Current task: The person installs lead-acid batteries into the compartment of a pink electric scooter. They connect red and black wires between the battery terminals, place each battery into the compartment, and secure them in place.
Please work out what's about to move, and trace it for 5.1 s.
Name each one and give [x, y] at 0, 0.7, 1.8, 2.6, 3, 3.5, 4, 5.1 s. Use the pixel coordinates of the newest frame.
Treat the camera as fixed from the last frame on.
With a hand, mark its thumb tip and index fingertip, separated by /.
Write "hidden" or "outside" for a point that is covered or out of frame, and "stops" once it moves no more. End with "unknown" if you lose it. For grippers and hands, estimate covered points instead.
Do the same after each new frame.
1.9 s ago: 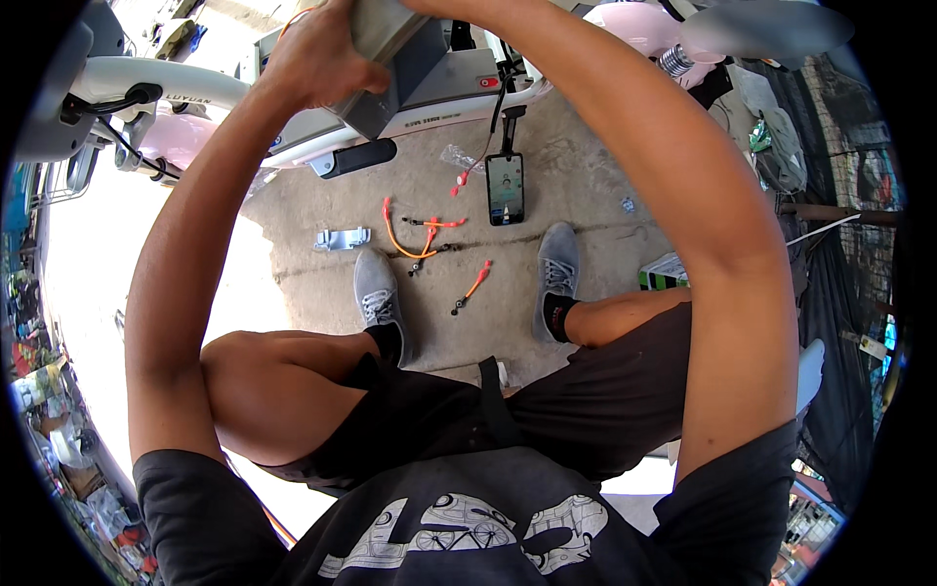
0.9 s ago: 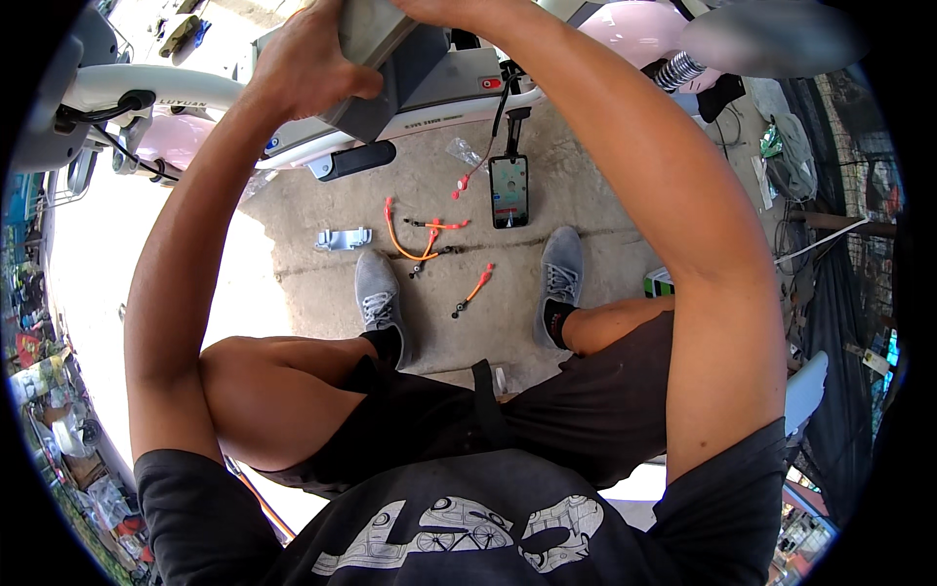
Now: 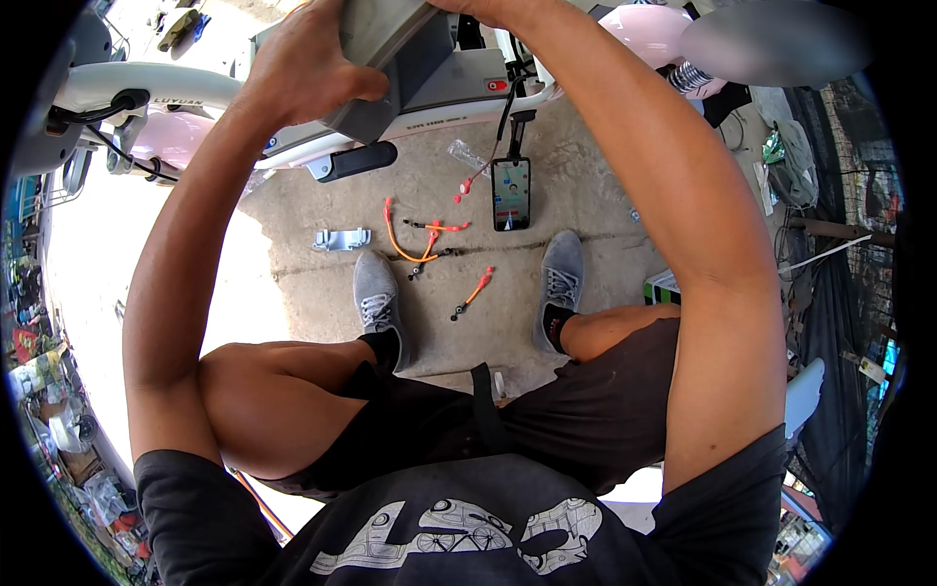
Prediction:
left hand: [364, 77]/outside [364, 80]/outside [367, 76]/outside [372, 72]/outside [375, 71]/outside [377, 69]/outside [383, 64]/outside [392, 50]/outside

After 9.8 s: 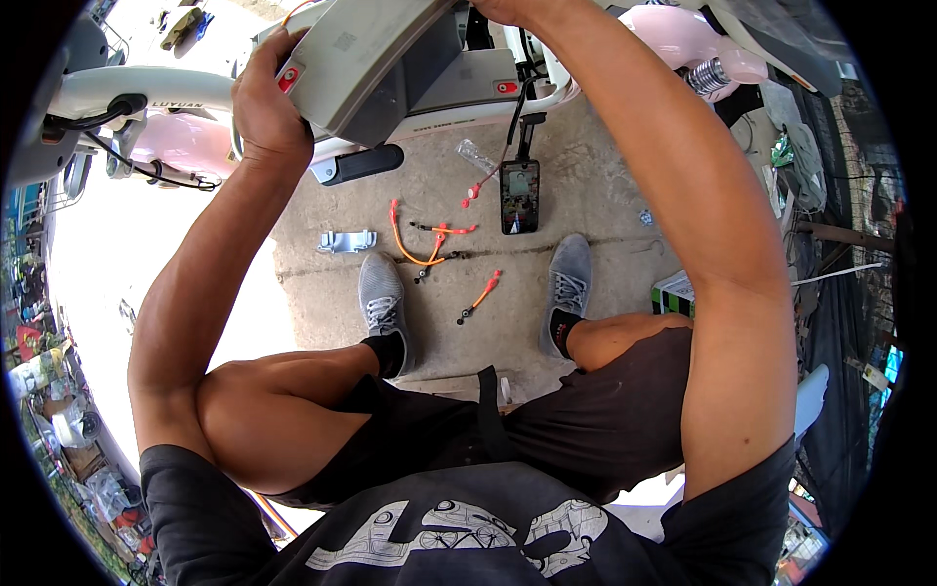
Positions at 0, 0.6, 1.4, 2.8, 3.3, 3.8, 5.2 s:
grey lead-acid battery: [372, 59] [367, 56] [385, 39] outside [432, 2] [434, 11] [438, 17]
left hand: [286, 47]/[303, 31] [257, 34]/[303, 26] [249, 9]/[301, 3] outside outside outside [428, 24]/outside

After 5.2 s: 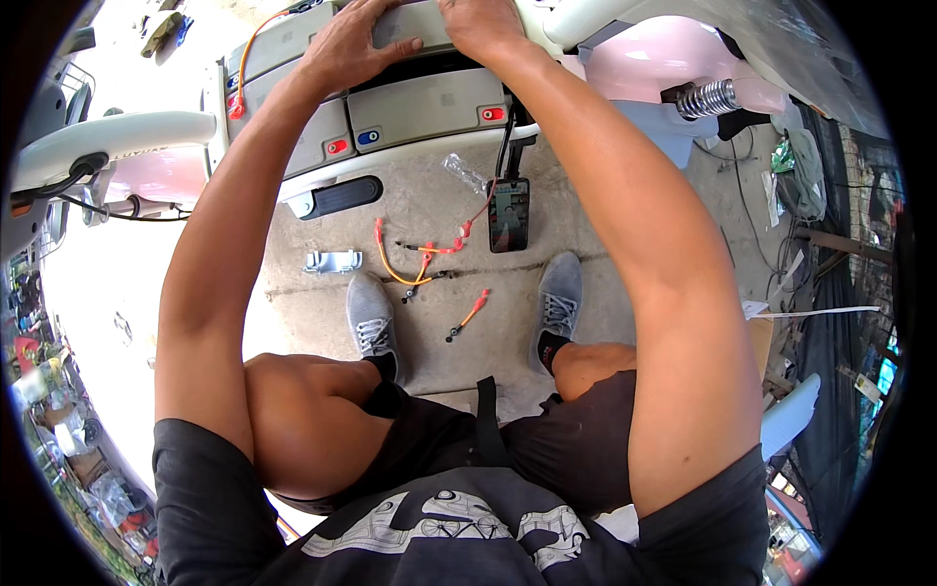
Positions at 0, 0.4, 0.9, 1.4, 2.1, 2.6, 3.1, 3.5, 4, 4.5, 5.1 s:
grey lead-acid battery: [417, 26] [409, 27] [411, 32] [414, 31] [415, 16] [406, 12] stops
left hand: [406, 36]/[391, 0] [394, 58]/outside [388, 56]/outside [383, 58]/[390, 11] [382, 47]/outside [366, 51]/outside [366, 52]/[343, 0] [364, 49]/outside [347, 55]/[334, 17] [310, 71]/[299, 41] [249, 77]/[240, 61]
right hand: outside [419, 30]/[423, 1] [444, 32]/outside [457, 40]/[442, 12] [453, 26]/outside [464, 34]/outside [477, 23]/outside [486, 13]/outside [478, 13]/outside [491, 31]/[496, 8] [528, 35]/[536, 11]

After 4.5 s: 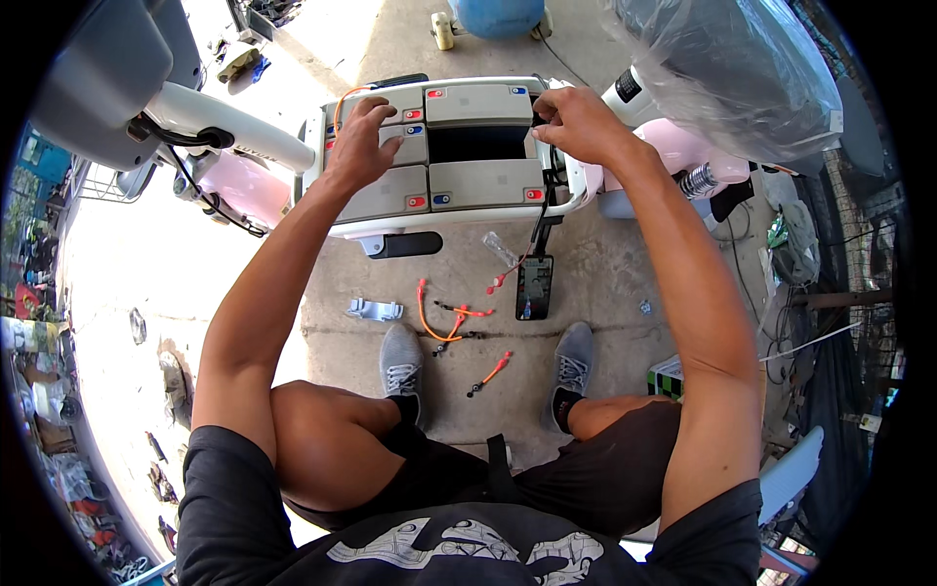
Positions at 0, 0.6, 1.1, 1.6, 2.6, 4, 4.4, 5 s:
left hand: [397, 138]/[392, 111] [345, 128]/[339, 112] [343, 119]/[342, 105] [370, 119]/[368, 105] [421, 161]/[417, 155] [440, 162]/[418, 170] stops
right hand: [538, 131]/[542, 112] [563, 135]/[569, 117] [556, 132]/[561, 115] [551, 129]/[560, 109] [621, 282]/[628, 275] [550, 273]/[566, 286] [588, 327]/[597, 340] [594, 377]/[591, 384]

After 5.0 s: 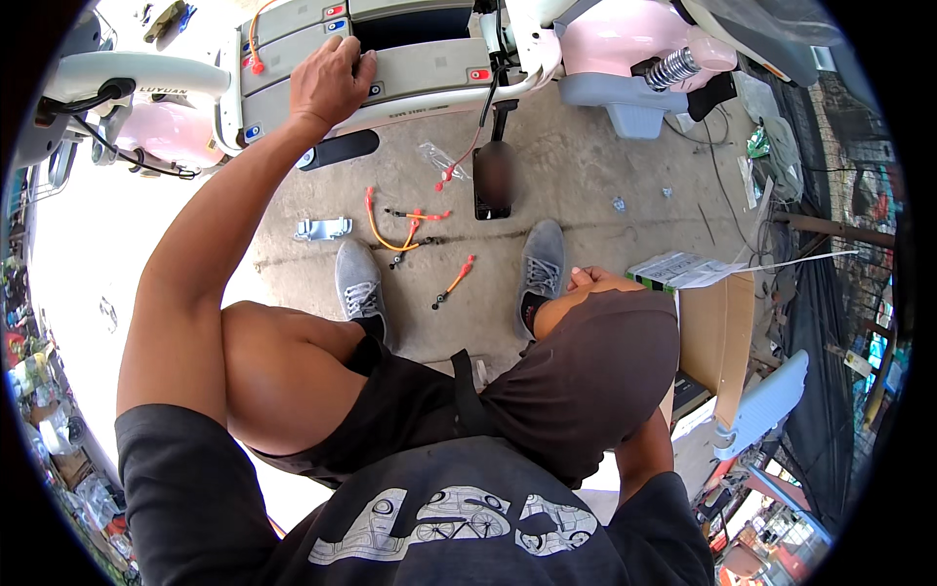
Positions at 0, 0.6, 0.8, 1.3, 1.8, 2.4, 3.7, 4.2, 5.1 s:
open cardboard box: [706, 330] [705, 342] [703, 346] stops
left hand: [371, 53]/[351, 62] [374, 50]/[349, 60] [374, 51]/[348, 60] [372, 69]/[350, 68] [378, 73]/[354, 69] [359, 70]/[336, 68] [370, 74]/[344, 71] stops
right hand: [569, 280]/[566, 288] [679, 336]/[670, 336] [700, 354]/[697, 354] [678, 376]/[678, 378] [688, 383]/[696, 386] [673, 372]/[679, 372] [677, 402]/[681, 411] [673, 399]/[682, 409] [684, 383]/[695, 413]

